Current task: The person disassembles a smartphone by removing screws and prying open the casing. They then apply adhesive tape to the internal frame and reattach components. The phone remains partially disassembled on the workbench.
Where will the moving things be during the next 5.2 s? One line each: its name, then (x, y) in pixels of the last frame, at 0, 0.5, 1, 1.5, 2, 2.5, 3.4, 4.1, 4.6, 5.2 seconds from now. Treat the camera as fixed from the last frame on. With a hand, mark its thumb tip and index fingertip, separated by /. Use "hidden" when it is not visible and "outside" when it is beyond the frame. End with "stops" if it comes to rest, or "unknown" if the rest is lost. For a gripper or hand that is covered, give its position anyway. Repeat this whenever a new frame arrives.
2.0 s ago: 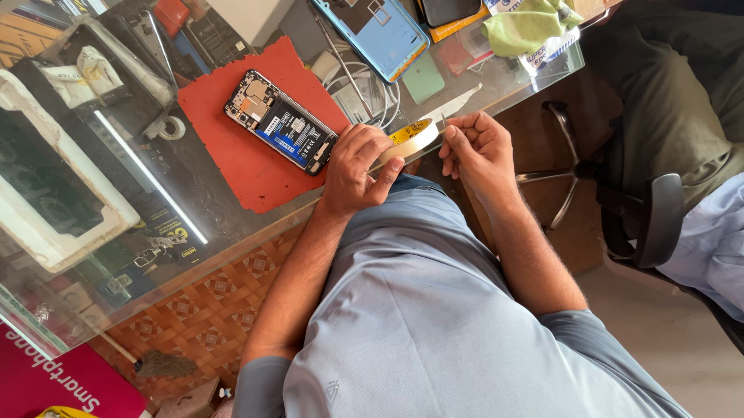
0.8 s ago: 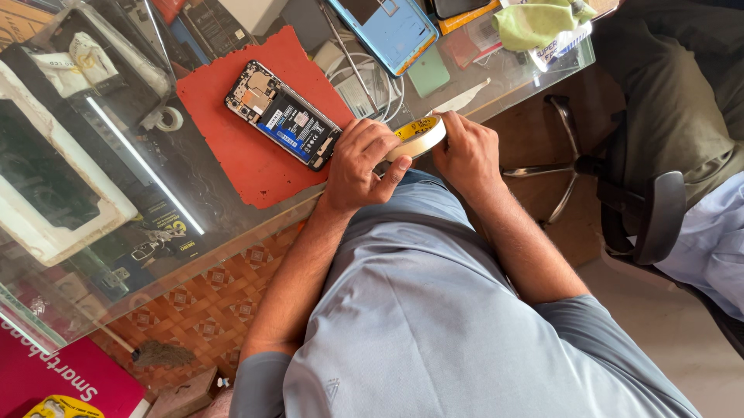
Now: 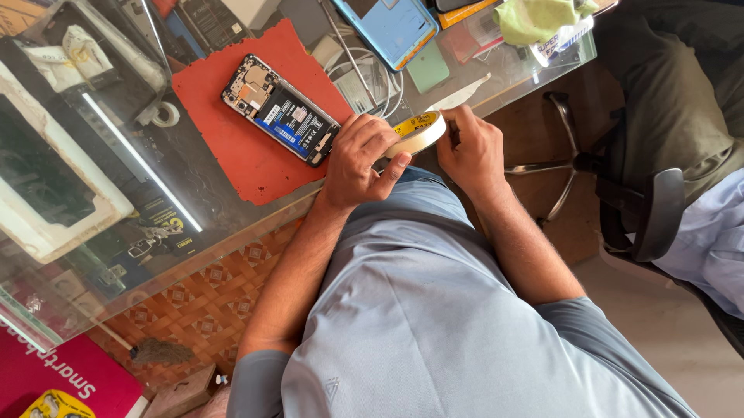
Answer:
masking tape roll with yellow core: (416, 132) (413, 135) (402, 142) (402, 142) (399, 140) (396, 137) (395, 139) (372, 156) (359, 173) (360, 180)
small metal razor blade: (443, 112) (437, 111) (432, 115) (435, 117) (451, 107) (468, 97) (475, 106) (489, 86) (500, 83) (481, 86)
left hand: (408, 154)/(397, 144) (409, 154)/(397, 146) (407, 157)/(391, 154) (408, 156)/(395, 147) (406, 157)/(394, 149) (398, 156)/(387, 147) (400, 158)/(388, 149) (353, 186)/(356, 152) (367, 176)/(374, 167) (369, 173)/(366, 192)
right hand: (442, 125)/(444, 112) (440, 119)/(445, 116) (435, 126)/(438, 120) (431, 135)/(438, 138) (461, 126)/(466, 123) (471, 109)/(474, 103) (476, 121)/(482, 122) (497, 90)/(500, 90) (508, 81)/(511, 79) (487, 92)/(489, 90)

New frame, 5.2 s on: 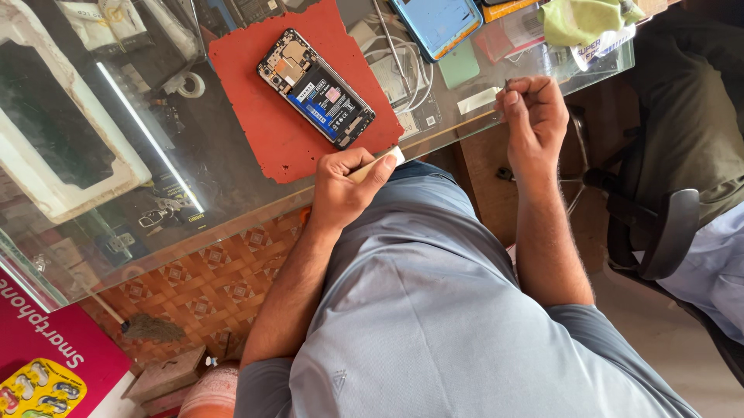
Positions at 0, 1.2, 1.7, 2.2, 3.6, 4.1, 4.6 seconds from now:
strip of masking tape: (478, 100) (478, 100) (478, 100) (478, 100) (493, 108) (492, 110) (484, 115)
small metal razor blade: (508, 85) (539, 54) (552, 52) outside hidden (529, 98) (518, 110)
right hand: (513, 92)/(516, 90) (546, 64)/(548, 64) (556, 59)/(559, 53) outside (516, 98)/(525, 100) (535, 101)/(540, 101) (510, 99)/(519, 95)

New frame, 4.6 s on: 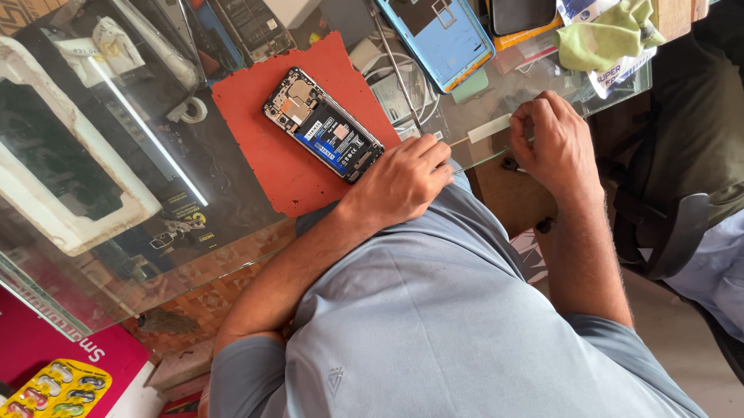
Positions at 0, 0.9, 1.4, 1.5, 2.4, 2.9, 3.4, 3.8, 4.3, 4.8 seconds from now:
strip of masking tape: (489, 129) (489, 129) (489, 129) (489, 129) (489, 129) (489, 129) (489, 129) (488, 131) (432, 143) (370, 157)
small metal razor blade: (524, 130) (504, 154) hidden hidden hidden hidden hidden hidden hidden hidden
left hand: (449, 181)/(438, 177) (439, 194)/(434, 180) (372, 170)/(384, 178) (266, 171)/(290, 188) (131, 195)/(110, 199) (109, 205)/(102, 192) (134, 197)/(128, 178) (215, 178)/(219, 164) (380, 231)/(371, 170) (310, 182)/(319, 172)
right hand: (516, 119)/(526, 116) (513, 159)/(519, 154) (454, 180)/(451, 170) (497, 134)/(504, 119) (493, 139)/(502, 134) (493, 143)/(503, 129) (502, 121)/(498, 121) (505, 138)/(500, 126) (388, 197)/(389, 192) (350, 167)/(363, 162)

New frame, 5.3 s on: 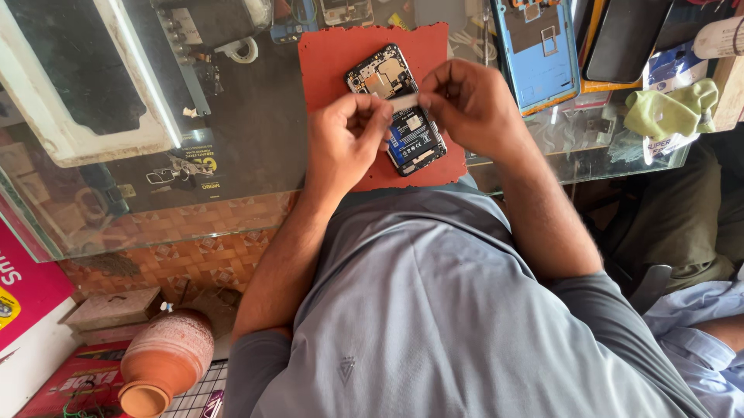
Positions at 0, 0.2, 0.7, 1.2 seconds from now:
strip of masking tape: (403, 102) (397, 86) stops
left hand: (390, 107)/(388, 114) (388, 86)/(385, 97) (386, 92)/(377, 102) (386, 92)/(379, 103)
right hand: (424, 100)/(424, 94) (417, 77)/(425, 74) (412, 79)/(418, 71) (411, 78)/(417, 70)

